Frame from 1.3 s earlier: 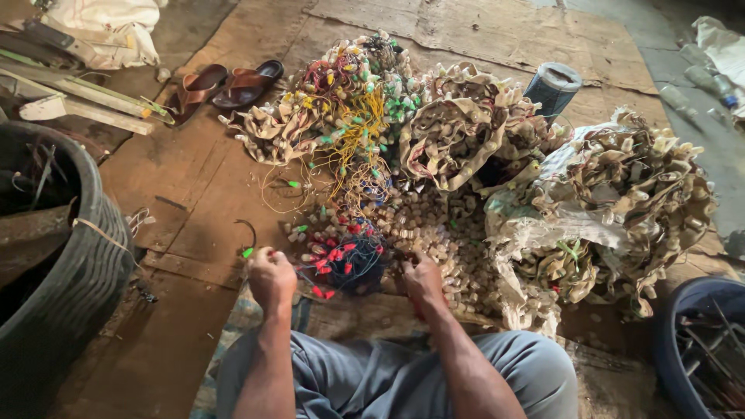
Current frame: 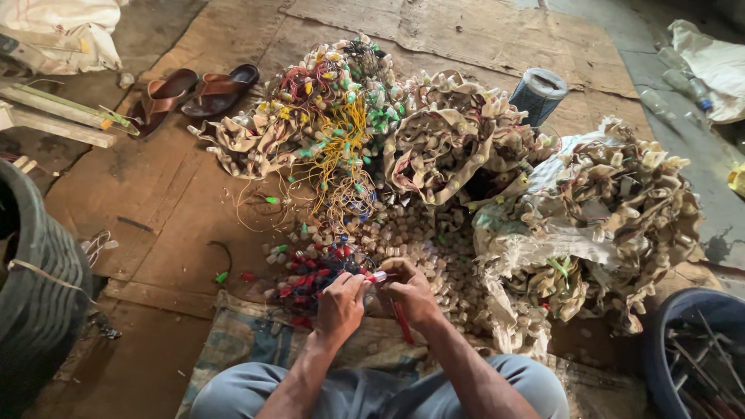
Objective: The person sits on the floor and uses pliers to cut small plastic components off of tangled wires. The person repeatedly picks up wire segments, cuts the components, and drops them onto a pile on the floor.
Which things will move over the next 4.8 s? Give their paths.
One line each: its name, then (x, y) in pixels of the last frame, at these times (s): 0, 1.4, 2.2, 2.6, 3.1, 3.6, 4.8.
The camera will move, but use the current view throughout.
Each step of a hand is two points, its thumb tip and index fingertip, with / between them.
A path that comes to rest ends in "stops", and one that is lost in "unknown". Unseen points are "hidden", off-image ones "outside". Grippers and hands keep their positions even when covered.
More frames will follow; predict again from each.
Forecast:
red-handled pliers: (399, 315) (399, 315) (399, 315) (399, 308) (381, 303) (359, 302) (408, 258)
dark blue wire bundle with red bulbs: (319, 283) (346, 273) (329, 279) (322, 277) (330, 285) (324, 281) (316, 275)
left hand: (368, 282)/(364, 280) (371, 281)/(371, 274) (372, 281)/(373, 276) (356, 271)/(354, 268) (330, 257)/(333, 258) (330, 259)/(333, 263) (368, 264)/(370, 248)
right hand: (387, 282)/(385, 271) (390, 274)/(387, 272) (394, 263)/(390, 264) (411, 296)/(413, 297) (376, 326)/(376, 323) (362, 335)/(363, 328) (403, 275)/(401, 279)

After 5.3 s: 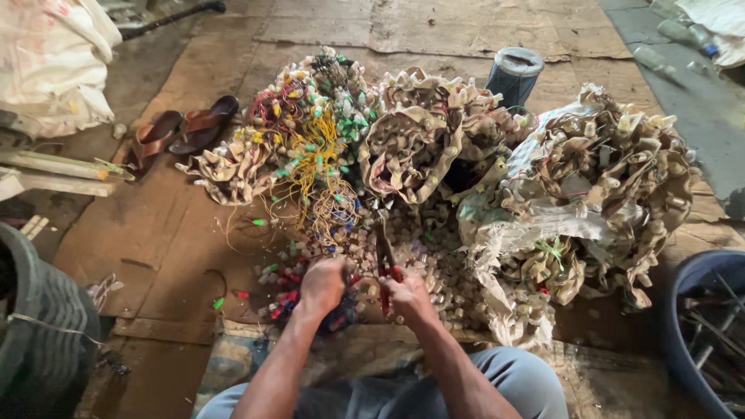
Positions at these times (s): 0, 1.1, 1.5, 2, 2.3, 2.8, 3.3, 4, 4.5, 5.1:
red-handled pliers: (387, 261) (364, 269) (364, 266) (363, 267) (365, 264) (367, 263) (364, 262) (351, 283) (354, 308) (354, 304)
dark blue wire bundle with red bulbs: (312, 293) (290, 300) (292, 299) (291, 299) (291, 299) (293, 299) (291, 300) (295, 302) (300, 307) (302, 308)
left hand: (339, 277)/(343, 270) (336, 297)/(334, 287) (332, 301)/(337, 288) (332, 300)/(336, 286) (335, 297)/(335, 287) (334, 297)/(336, 285) (330, 300)/(331, 285) (321, 280)/(319, 276) (315, 274)/(318, 275) (318, 280)/(320, 279)
right hand: (382, 279)/(380, 278) (350, 275)/(361, 278) (346, 290)/(350, 286) (352, 284)/(353, 285) (351, 284)/(358, 284) (349, 284)/(362, 280) (350, 288)/(359, 278) (357, 299)/(358, 288) (368, 334)/(369, 324) (373, 331)/(363, 310)

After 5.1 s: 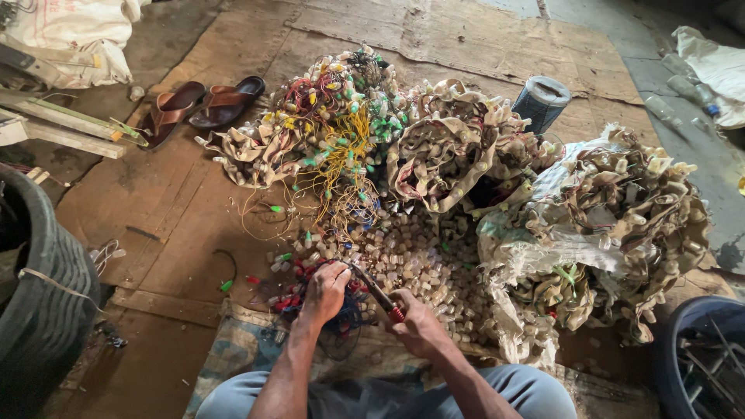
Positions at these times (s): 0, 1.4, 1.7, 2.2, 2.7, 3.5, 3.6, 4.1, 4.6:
red-handled pliers: (383, 300) (402, 308) (405, 312) (405, 327) (388, 330) stops
dark blue wire bundle with red bulbs: (326, 297) (334, 285) (332, 285) (340, 281) (329, 283) (323, 287) stops
left hand: (346, 271)/(347, 270) (338, 296)/(331, 302) (351, 309)/(350, 308) (350, 294)/(343, 283) (365, 300)/(369, 284) (368, 300)/(372, 290) (369, 299)/(373, 290) (368, 303)/(375, 288) (369, 301)/(375, 281)
right hand: (397, 329)/(388, 307) (403, 314)/(404, 316) (404, 315)/(404, 312) (397, 317)/(400, 303) (375, 294)/(366, 293) (387, 295)/(379, 284) (392, 295)/(389, 282) (391, 287)/(391, 298) (384, 292)/(380, 285)

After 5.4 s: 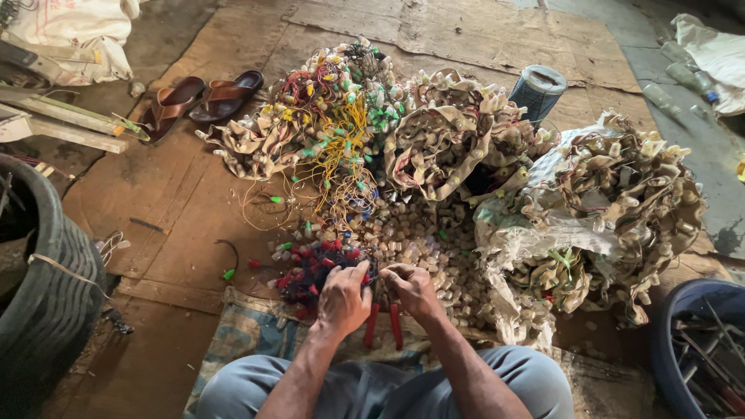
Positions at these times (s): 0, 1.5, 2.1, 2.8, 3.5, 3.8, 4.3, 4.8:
red-handled pliers: (383, 315) (395, 265) (377, 292) (372, 286) (402, 266) (393, 294) (393, 321) (393, 321)
dark blue wire bundle with red bulbs: (320, 275) (320, 278) (326, 279) (328, 278) (332, 269) stops
left hand: (367, 287)/(367, 268) (337, 253)/(337, 252) (338, 256)/(337, 256) (340, 258)/(340, 257) (326, 267)/(325, 269) (336, 310)/(338, 309) (358, 291)/(357, 275) (376, 293)/(375, 282)
right hand: (386, 274)/(382, 278) (397, 282)/(394, 290) (378, 312)/(390, 314) (373, 306)/(380, 301) (398, 276)/(398, 286) (389, 299)/(393, 314) (376, 286)/(374, 271) (386, 271)/(384, 285)

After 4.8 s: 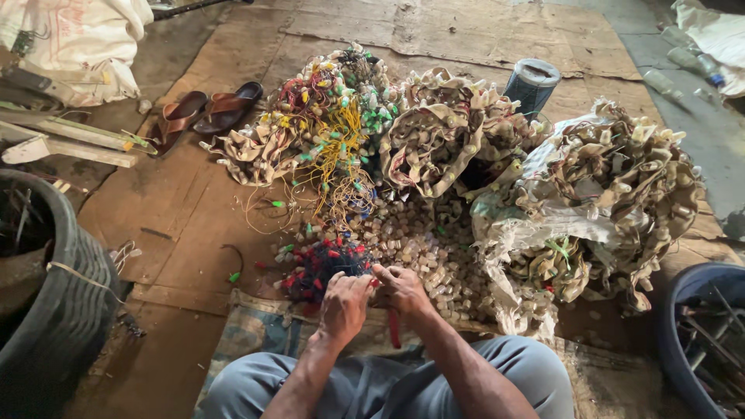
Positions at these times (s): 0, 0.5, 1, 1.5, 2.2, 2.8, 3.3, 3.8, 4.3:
red-handled pliers: (392, 318) (392, 318) (392, 318) (392, 318) (392, 318) (392, 293) (363, 289) stops
left hand: (369, 289)/(367, 279) (365, 281)/(361, 279) (365, 284)/(362, 285) (362, 281)/(359, 280) (362, 279)/(361, 277) (340, 266)/(340, 264) (318, 255)/(322, 257) (325, 258)/(328, 256) (323, 254)/(329, 255)
right hand: (379, 269)/(378, 283) (376, 285)/(373, 270) (378, 273)/(377, 270) (380, 270)/(375, 268) (380, 274)/(379, 261) (397, 300)/(400, 307) (383, 319)/(380, 307) (378, 315)/(373, 302) (362, 301)/(368, 315)

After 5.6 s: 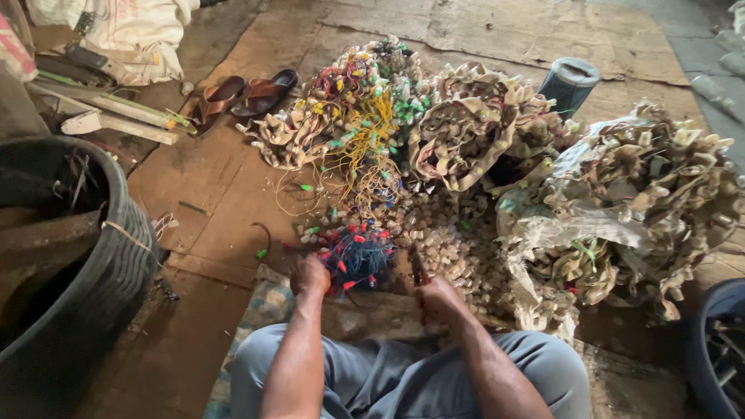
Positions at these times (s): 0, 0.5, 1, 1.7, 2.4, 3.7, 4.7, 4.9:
red-handled pliers: (421, 279) (417, 297) (413, 302) stops
dark blue wire bundle with red bulbs: (355, 256) (360, 259) (360, 261) (395, 228) (374, 263) (370, 270) (352, 273) (352, 273)
left hand: (319, 261)/(316, 257) (326, 244)/(323, 234) (374, 315)/(376, 313) (347, 258)/(365, 259) (355, 273)/(361, 257) (355, 256)/(357, 253) (382, 283)/(383, 280) (384, 282)/(383, 280)
right hand: (418, 295)/(422, 300) (409, 270)/(416, 257) (398, 279)/(395, 252) (407, 252)/(402, 237) (404, 268)/(399, 264) (379, 309)/(364, 295) (396, 276)/(393, 266) (395, 272)/(392, 268)

